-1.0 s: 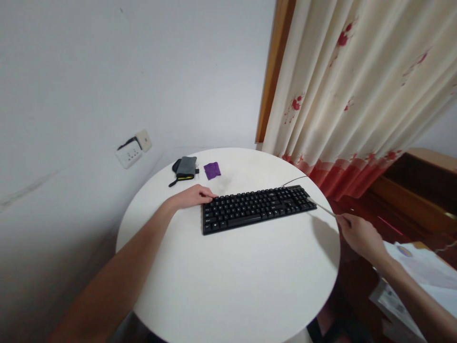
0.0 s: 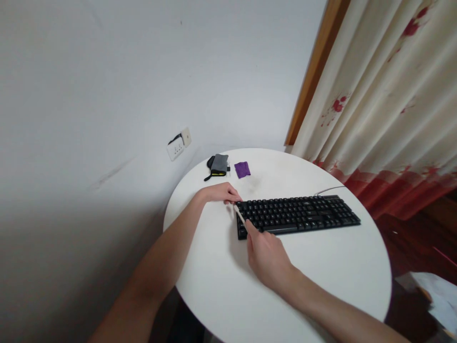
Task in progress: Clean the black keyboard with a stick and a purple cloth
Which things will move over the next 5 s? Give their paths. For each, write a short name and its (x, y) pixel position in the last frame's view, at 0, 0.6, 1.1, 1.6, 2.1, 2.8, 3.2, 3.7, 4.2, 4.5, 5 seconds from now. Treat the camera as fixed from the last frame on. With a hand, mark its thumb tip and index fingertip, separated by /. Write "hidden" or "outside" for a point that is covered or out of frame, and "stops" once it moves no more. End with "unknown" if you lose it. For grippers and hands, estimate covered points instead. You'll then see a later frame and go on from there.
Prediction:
thin white cleaning stick: (241, 216) (236, 216) (239, 236) (236, 214) (240, 241) (258, 218) (246, 211) (254, 225) (261, 239) (266, 248) (256, 251)
right hand: (251, 239)/(247, 222) (240, 244)/(237, 223) (246, 279)/(240, 246) (233, 236)/(233, 219) (250, 281)/(244, 250) (268, 244)/(262, 221) (253, 236)/(248, 219) (270, 254)/(260, 232) (282, 275)/(269, 246) (287, 289)/(273, 255) (279, 303)/(263, 262)

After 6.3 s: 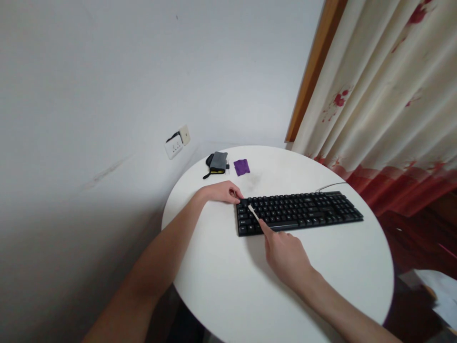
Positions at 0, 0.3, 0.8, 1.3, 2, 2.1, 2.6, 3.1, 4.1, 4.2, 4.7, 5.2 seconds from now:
thin white cleaning stick: (255, 215) (260, 224) (272, 242) (259, 204) (257, 212) (258, 213) (267, 226) (277, 239) (260, 205) (260, 206) (265, 214) (273, 224)
right hand: (270, 237)/(263, 220) (280, 252)/(269, 230) (295, 280)/(280, 251) (267, 220)/(263, 209) (267, 233)/(262, 215) (270, 236)/(265, 217) (285, 254)/(275, 233) (298, 274)/(285, 248) (267, 221)/(263, 210) (268, 224)/(264, 211) (277, 237)/(272, 220) (291, 253)/(282, 231)

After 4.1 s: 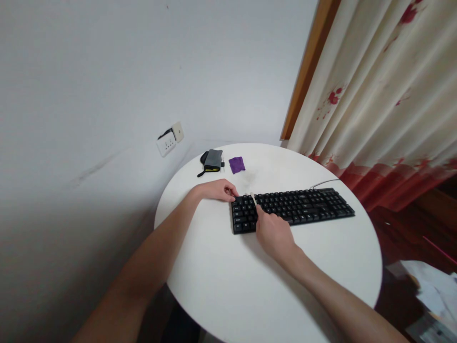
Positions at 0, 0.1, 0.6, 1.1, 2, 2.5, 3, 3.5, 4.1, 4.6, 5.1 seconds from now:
thin white cleaning stick: (255, 202) (255, 203) (260, 211) (268, 221) (261, 197) (261, 203) (270, 214) (279, 225) (273, 198) (266, 202) (270, 209)
right hand: (262, 219)/(258, 207) (263, 221)/(259, 209) (272, 234)/(267, 217) (286, 249)/(277, 228) (269, 211)/(265, 201) (270, 220)/(266, 209) (285, 236)/(277, 220) (299, 249)/(286, 230) (283, 214)/(276, 202) (273, 218)/(268, 208) (284, 231)/(276, 215)

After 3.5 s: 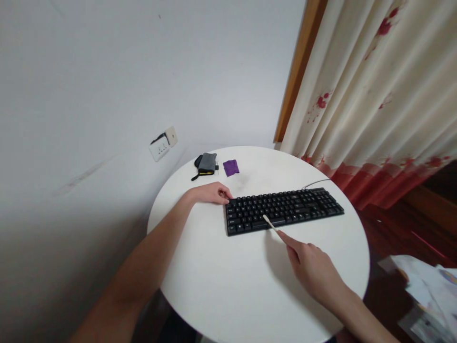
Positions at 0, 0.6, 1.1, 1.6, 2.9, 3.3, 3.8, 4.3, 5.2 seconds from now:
thin white cleaning stick: (271, 226) (266, 200) (259, 204) (263, 210) (272, 199) (260, 200) (270, 208) (281, 221) (285, 209)
right hand: (291, 248)/(279, 231) (275, 215)/(269, 204) (265, 219)/(261, 209) (277, 232)/(269, 216) (283, 216)/(275, 204) (270, 210)/(263, 202) (286, 221)/(277, 212) (302, 240)/(289, 227) (302, 226)/(292, 215)

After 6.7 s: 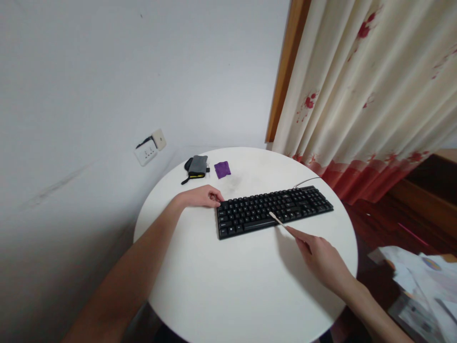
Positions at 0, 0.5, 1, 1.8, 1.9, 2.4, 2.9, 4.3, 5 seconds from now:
thin white cleaning stick: (279, 222) (287, 231) (272, 199) (270, 206) (271, 208) (281, 217) (292, 227) (276, 206) (291, 224)
right hand: (299, 239)/(288, 227) (309, 250)/(299, 239) (285, 212)/(277, 204) (285, 219)/(277, 212) (288, 221)/(279, 213) (301, 235)/(290, 225) (311, 248)/(301, 236) (292, 219)/(284, 212) (311, 243)/(301, 232)

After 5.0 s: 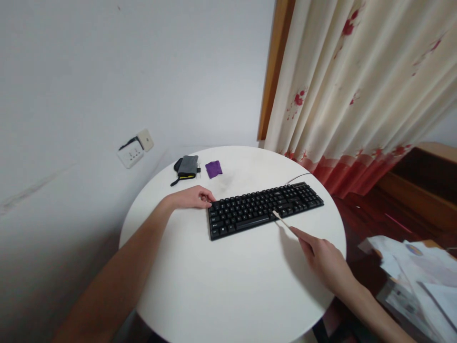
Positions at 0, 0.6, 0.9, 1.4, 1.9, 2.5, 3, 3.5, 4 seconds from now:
thin white cleaning stick: (283, 221) (292, 212) (271, 195) (269, 200) (279, 209) (291, 223) (293, 201) (272, 196) (283, 207)
right hand: (302, 239)/(292, 228) (308, 232)/(299, 222) (281, 204)/(274, 199) (283, 211)/(275, 205) (298, 224)/(289, 215) (311, 242)/(300, 230) (308, 216)/(299, 208) (282, 205)/(274, 200) (300, 220)/(291, 212)

